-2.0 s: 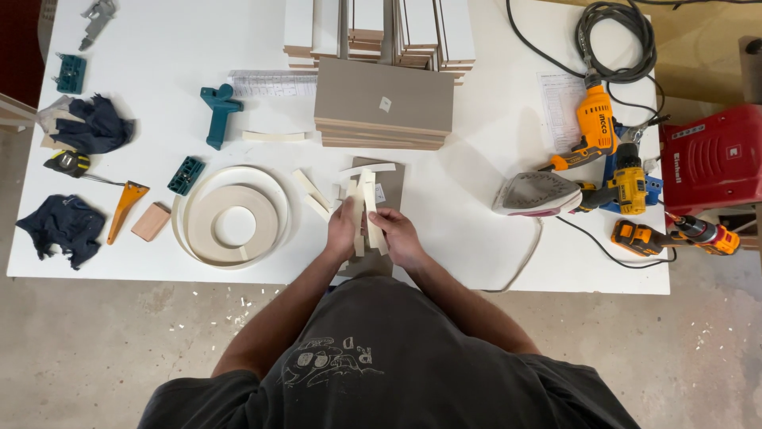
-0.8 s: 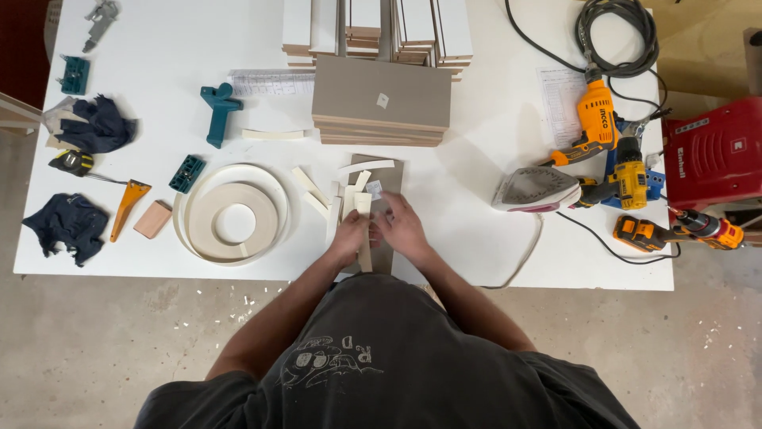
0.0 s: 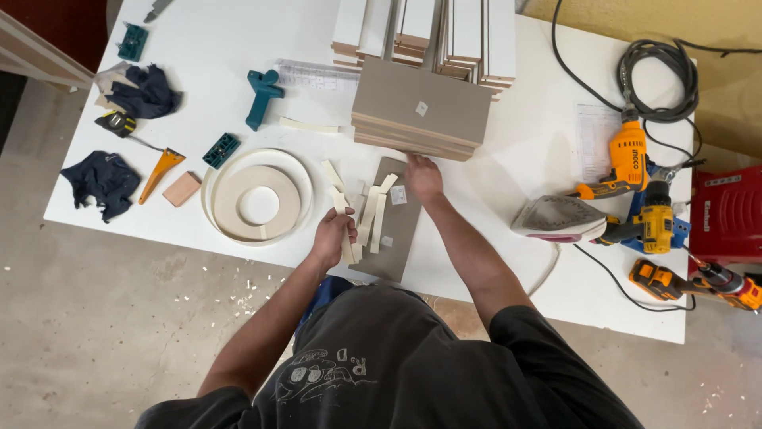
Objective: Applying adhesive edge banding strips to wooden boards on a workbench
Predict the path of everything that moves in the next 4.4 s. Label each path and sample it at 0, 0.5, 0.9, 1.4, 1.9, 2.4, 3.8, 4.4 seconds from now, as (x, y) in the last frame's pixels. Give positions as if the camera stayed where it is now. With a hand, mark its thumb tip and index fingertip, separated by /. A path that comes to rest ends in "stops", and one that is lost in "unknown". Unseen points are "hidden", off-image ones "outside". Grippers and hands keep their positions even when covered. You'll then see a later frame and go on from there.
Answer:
bundle of cream edge banding strips: (344, 229) (330, 219) (283, 232) (267, 227) (337, 220) (340, 221) (329, 227) (314, 229)
left hand: (347, 219)/(353, 213) (333, 202)/(330, 197) (282, 221)/(282, 220) (264, 216)/(271, 212) (343, 204)/(339, 207) (343, 213)/(349, 208) (330, 216)/(330, 211) (318, 219)/(321, 213)
right hand: (409, 166)/(408, 153) (340, 221)/(343, 220) (312, 166)/(313, 163) (325, 149)/(323, 145) (357, 233)/(360, 231) (385, 208)/(390, 211) (338, 239)/(337, 235) (353, 212)/(356, 209)

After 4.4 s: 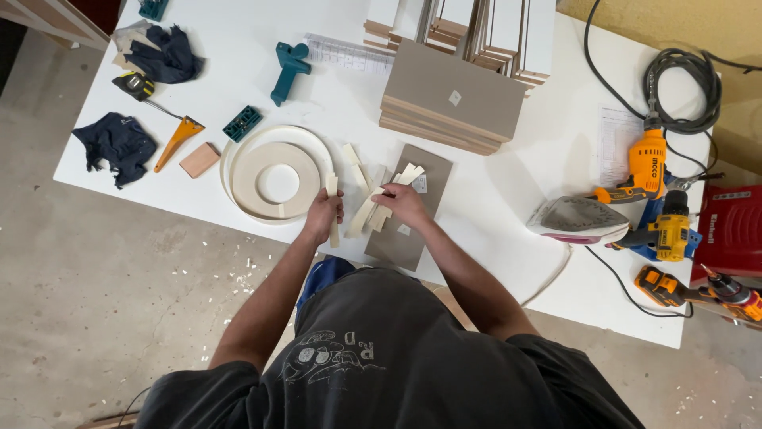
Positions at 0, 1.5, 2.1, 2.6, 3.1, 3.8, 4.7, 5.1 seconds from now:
bundle of cream edge banding strips: (333, 211) (377, 240) (322, 207) (344, 204) (309, 213) (378, 237) (351, 204) (393, 206)
left hand: (339, 201)/(342, 196) (381, 235)/(387, 230) (325, 200)/(327, 194) (340, 174)/(351, 189) (309, 198)/(314, 198) (385, 213)/(392, 232) (367, 190)/(365, 193) (417, 205)/(408, 200)
right hand: (376, 197)/(378, 194) (388, 201)/(386, 198) (360, 169)/(361, 164) (342, 196)/(349, 191) (346, 149)/(350, 142) (382, 227)/(393, 203) (387, 191)/(383, 187) (417, 197)/(422, 194)

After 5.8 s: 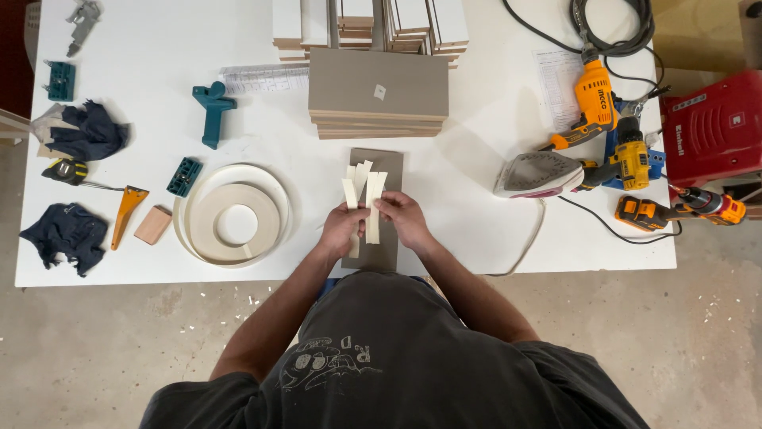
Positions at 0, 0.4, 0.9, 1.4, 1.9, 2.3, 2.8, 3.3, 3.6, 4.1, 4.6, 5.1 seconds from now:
bundle of cream edge banding strips: (352, 217) (356, 227) (319, 239) (327, 224) (317, 231) (318, 222) (319, 230) (302, 227) (318, 220) (350, 215) (363, 212) (360, 219)
left hand: (371, 210)/(367, 207) (343, 197)/(353, 210) (315, 223)/(323, 232) (319, 193)/(334, 210) (318, 224)/(321, 220) (320, 202)/(324, 208) (323, 216)/(322, 220) (305, 214)/(305, 218) (333, 203)/(330, 205) (368, 201)/(361, 203) (378, 208)/(371, 210) (370, 212)/(365, 213)
right hand: (374, 202)/(378, 197) (355, 221)/(357, 222) (363, 172)/(379, 166) (337, 209)/(341, 207) (357, 185)/(358, 167) (358, 188)/(355, 183) (346, 178)/(358, 167) (333, 177)/(337, 175) (341, 181)/(340, 182) (382, 193)/(383, 192) (381, 195)/(380, 195) (373, 199)/(374, 198)

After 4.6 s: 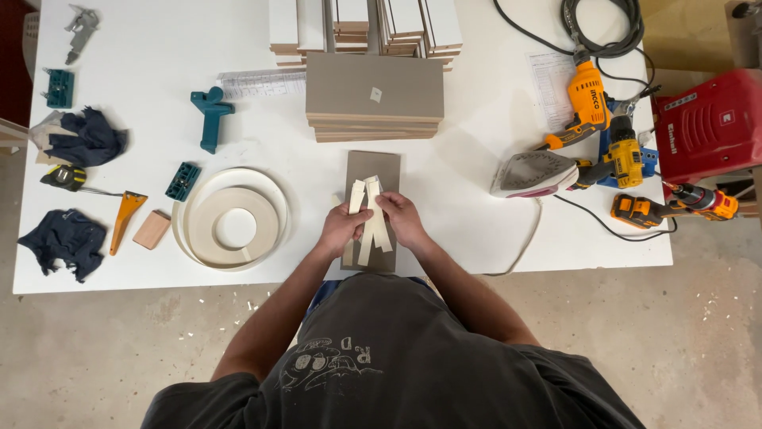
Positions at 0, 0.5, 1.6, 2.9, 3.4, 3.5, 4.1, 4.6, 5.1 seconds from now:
bundle of cream edge banding strips: (358, 214) (355, 222) (340, 224) (324, 233) (323, 203) (320, 204) (315, 205) (298, 207) (307, 270)
left hand: (373, 210)/(367, 213) (365, 215)/(361, 216) (348, 203)/(349, 211) (321, 207)/(326, 218) (325, 184)/(316, 189) (323, 185)/(313, 190) (315, 187)/(318, 194) (305, 194)/(303, 184) (331, 269)/(337, 261)
right hand: (376, 198)/(375, 198) (368, 202)/(369, 200) (361, 214)/(362, 213) (328, 244)/(337, 245) (351, 190)/(335, 203) (353, 188)/(333, 201) (334, 194)/(321, 196) (308, 209)/(300, 201) (298, 249)/(280, 215)

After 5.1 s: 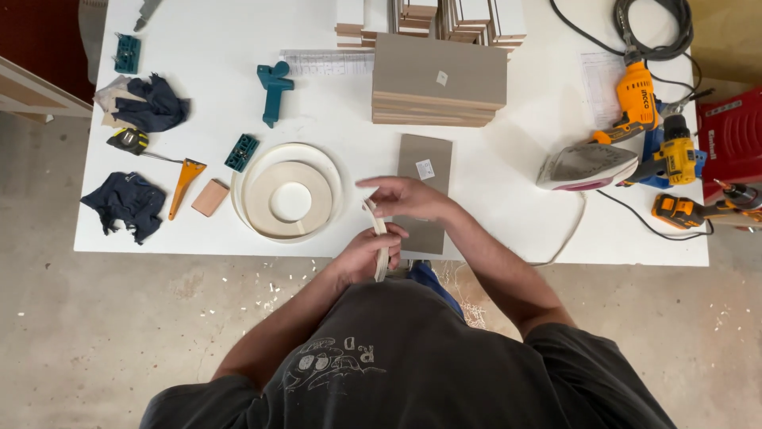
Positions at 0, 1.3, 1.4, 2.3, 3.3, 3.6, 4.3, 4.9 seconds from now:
bundle of cream edge banding strips: (380, 238) (412, 247) (395, 240) (162, 96) (217, 91) stops
left hand: (400, 240)/(405, 233) (388, 251)/(366, 241) (374, 247)/(359, 245) (191, 122)/(186, 119) (381, 245)/(381, 254) (389, 230)/(387, 236) (370, 182)/(352, 175) (204, 205)/(207, 204)
right hand: (374, 217)/(358, 183) (379, 228)/(392, 233) (369, 223)/(381, 227) (321, 223)/(329, 226) (431, 144)/(428, 133) (424, 139)/(424, 132) (458, 192)/(468, 188) unknown

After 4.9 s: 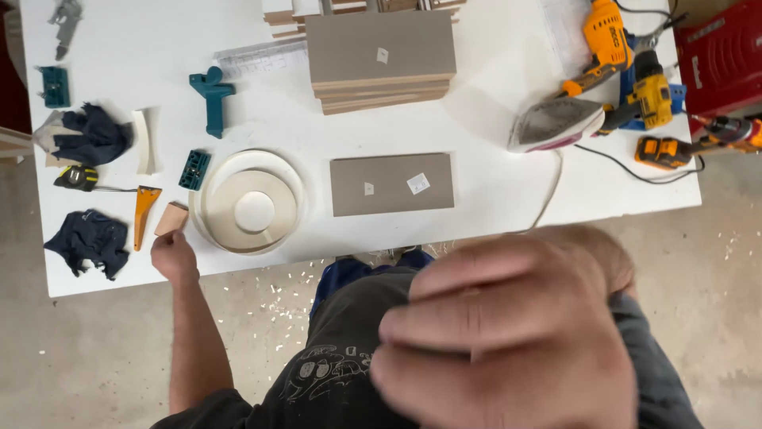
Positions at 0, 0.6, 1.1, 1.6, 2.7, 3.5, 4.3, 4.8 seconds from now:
left hand: (179, 235)/(182, 232) (194, 227)/(194, 231) (186, 238)/(181, 235) (343, 207)/(338, 202) (366, 209)/(362, 200) (339, 196)/(332, 196) (323, 197)/(317, 197) (325, 197)/(319, 197)

